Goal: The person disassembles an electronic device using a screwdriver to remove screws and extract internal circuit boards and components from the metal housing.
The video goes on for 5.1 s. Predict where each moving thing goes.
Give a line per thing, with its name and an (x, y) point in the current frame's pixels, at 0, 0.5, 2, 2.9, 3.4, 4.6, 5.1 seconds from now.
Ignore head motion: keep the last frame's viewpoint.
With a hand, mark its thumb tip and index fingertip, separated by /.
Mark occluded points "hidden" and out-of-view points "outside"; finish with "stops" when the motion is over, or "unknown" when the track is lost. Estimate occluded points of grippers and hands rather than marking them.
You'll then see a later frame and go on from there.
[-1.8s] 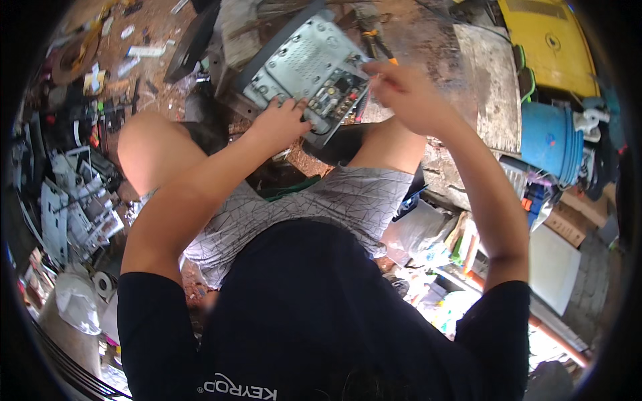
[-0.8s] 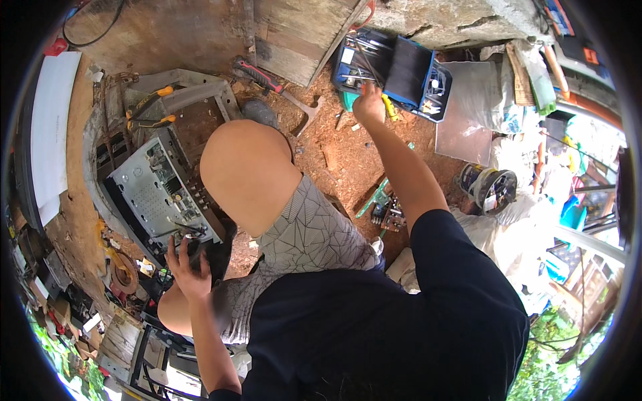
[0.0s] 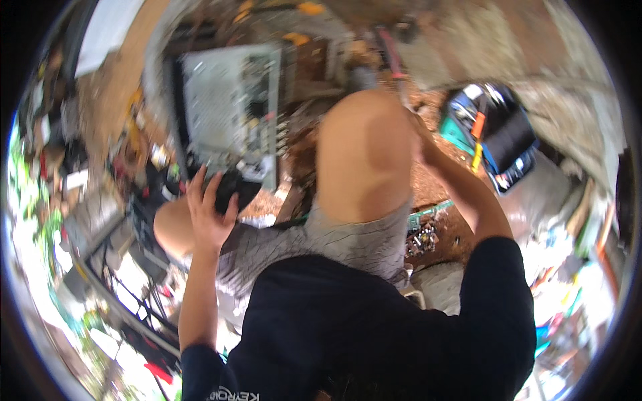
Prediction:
silver metal device housing with black front panel: (226, 115) (226, 115) (225, 130) (229, 126) (231, 123) (219, 104) (223, 113)
claw hammer with red and black handle: (397, 72) (405, 54) (269, 191) (291, 168) (294, 168) (430, 108) (432, 107)
left hand: (232, 198)/(219, 174) (232, 205)/(216, 184) (229, 137)/(171, 115) (230, 133)/(171, 113) (232, 133)/(175, 111) (217, 144)/(164, 125) (215, 146)/(163, 124)
right hand: (402, 132)/(394, 113) (407, 93)/(402, 85) (288, 211)/(264, 181) (294, 205)/(274, 170) (287, 217)/(270, 182) (424, 143)/(417, 126) (480, 114)/(486, 113)

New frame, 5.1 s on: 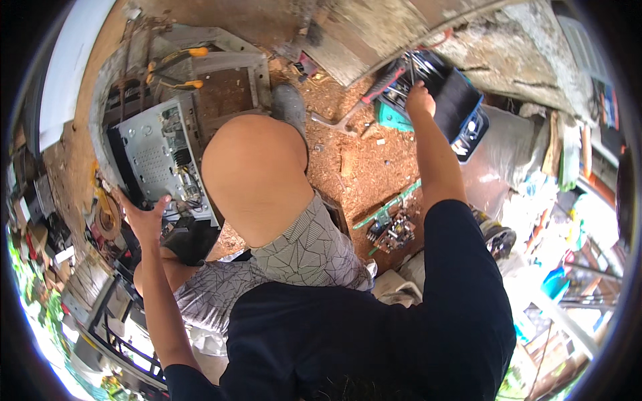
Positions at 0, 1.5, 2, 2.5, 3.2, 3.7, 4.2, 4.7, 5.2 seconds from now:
silver metal device housing with black front panel: (160, 165) (174, 165) (174, 166) (180, 162) stops
orange-handled screwdriver: (415, 84) (178, 221) (177, 201) (184, 199) (177, 206) (163, 225) (173, 207) (184, 190) (167, 219)
left hand: (166, 196)/(118, 187) (209, 197)/(205, 190) (208, 196)/(207, 188) (214, 194)/(216, 184) stops
right hand: (414, 90)/(421, 87) (194, 209)/(195, 188) (189, 190)/(198, 174) (193, 190)/(205, 175) (192, 199)/(192, 183) (172, 210)/(180, 208) (196, 209)/(192, 199) (199, 183)/(202, 169) (170, 211)/(183, 191)

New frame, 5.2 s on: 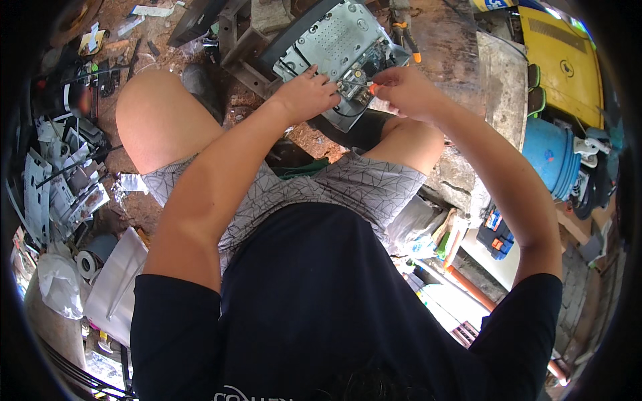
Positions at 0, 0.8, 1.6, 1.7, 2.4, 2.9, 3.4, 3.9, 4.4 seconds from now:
silver metal device housing with black front panel: (333, 57) (334, 56) (334, 56) (333, 57) (333, 56) (331, 55) (331, 56) (341, 49) (319, 47)
green circuit board with connectors: (365, 70) (365, 70) (365, 70) (365, 70) (365, 70) (365, 70) (365, 70) (365, 70) (351, 64)
orange-handled screwdriver: (373, 89) hidden (370, 82) (364, 86) (372, 84) (376, 90) (371, 88) (449, 95) (389, 85)
left hand: (321, 102)/(328, 99) (322, 102)/(329, 98) (318, 100)/(327, 97) (320, 101)/(329, 98) (319, 100)/(328, 96) (319, 100)/(328, 95) (318, 100)/(328, 95) (349, 102)/(349, 69) (347, 62)/(325, 50)
right hand: (375, 89)/(375, 89) (381, 83)/(370, 73) (382, 95)/(376, 76) (376, 99)/(370, 82) (384, 93)/(378, 64) (375, 97)/(371, 63) (381, 91)/(376, 68) (461, 113)/(454, 101) (379, 82)/(388, 82)

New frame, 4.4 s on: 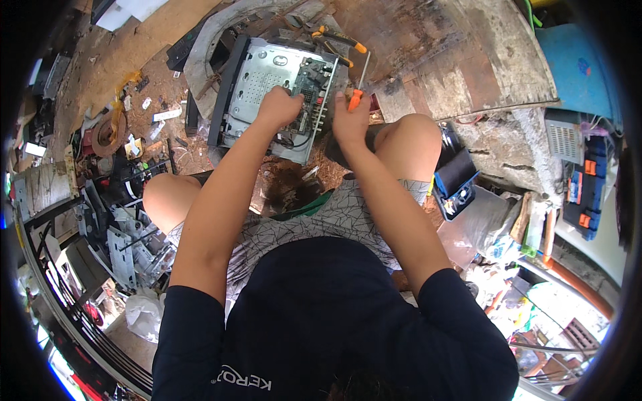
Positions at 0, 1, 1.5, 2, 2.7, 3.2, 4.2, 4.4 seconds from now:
silver metal device housing with black front panel: (273, 98) (279, 101) (275, 95) (275, 95) (275, 95) (278, 97) (277, 97) (281, 85)
green circuit board with connectors: (309, 95) (251, 58) (405, 122) (400, 259) hidden hidden hidden hidden
orange-handled screwdriver: (357, 93) (357, 82) (445, 147) (410, 268) (433, 211) (451, 171) (378, 76) (392, 66)
left hand: (302, 96)/(285, 95) (242, 59)/(243, 57) (393, 119)/(394, 102) (295, 115)/(294, 106) (206, 126)/(208, 119) (229, 133)/(207, 114) (207, 115)/(205, 123) (199, 107)/(195, 117)
right hand: (342, 97)/(358, 90) (345, 85)/(358, 72) (422, 152)/(428, 127) (400, 260)/(404, 265) (434, 210)/(433, 212) (444, 169)/(449, 163) (370, 98)/(405, 60) (385, 84)/(421, 52)

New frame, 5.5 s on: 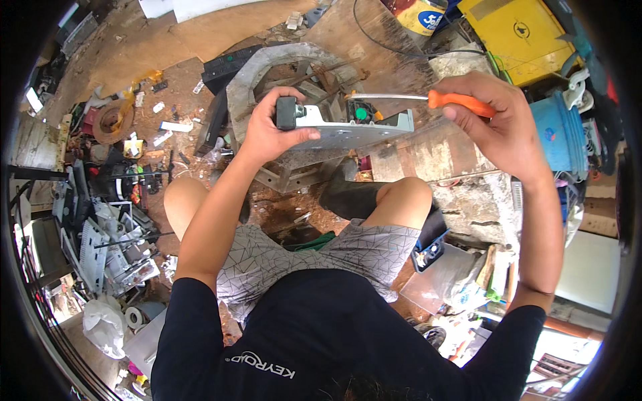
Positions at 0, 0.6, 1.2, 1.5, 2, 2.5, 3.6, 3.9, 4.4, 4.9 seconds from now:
silver metal device housing with black front panel: (343, 125) (352, 127) (361, 128) (363, 127) (362, 127) (358, 123) (365, 124) stops
orange-handled screwdriver: (433, 98) (359, 86) (341, 83) (341, 81) (322, 79) (327, 76) (328, 70) (311, 77) (323, 69) (316, 68)
left hand: (317, 134)/(302, 102) (322, 140)/(307, 107) (328, 139)/(311, 107) (329, 136)/(311, 103) stops
right hand: (449, 108)/(441, 90) (384, 90)/(370, 78) (338, 77)/(365, 76) (337, 78)/(355, 78) (343, 73)/(307, 64) (358, 77)/(329, 64) (349, 66)/(340, 44) (339, 73)/(317, 54) (360, 60)/(321, 39) (354, 73)/(312, 35)

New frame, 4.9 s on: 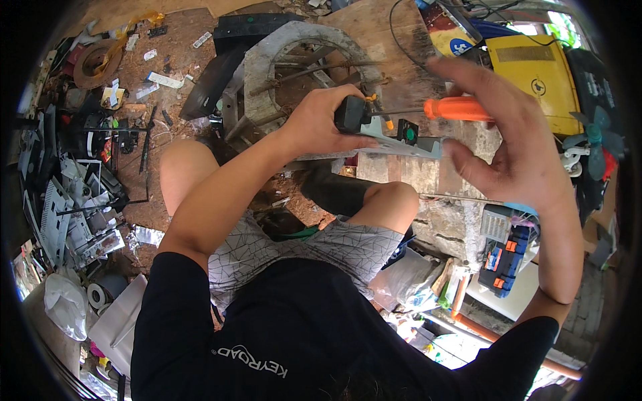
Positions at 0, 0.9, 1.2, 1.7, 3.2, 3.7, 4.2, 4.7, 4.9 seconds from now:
silver metal device housing with black front panel: (386, 135) (386, 134) (383, 131) (376, 136) (352, 107) (363, 138) (368, 128) stops
orange-handled screwdriver: (431, 108) (439, 115) (522, 123) (450, 200) (427, 175) (479, 179) (476, 155) stops
left hand: (370, 145)/(362, 105) (369, 146)/(362, 104) (363, 142)/(359, 98) (325, 142)/(328, 101) (378, 164)/(381, 146) (378, 148)/(374, 136) (386, 138)/(381, 122) stops
right hand: (462, 132)/(447, 78) (463, 117)/(451, 80) (530, 147)/(546, 118) (451, 220)/(463, 199) (429, 189)/(430, 171) (487, 192)/(484, 178) (485, 165)/(483, 153) (488, 161)/(483, 147) (486, 159)/(481, 145)

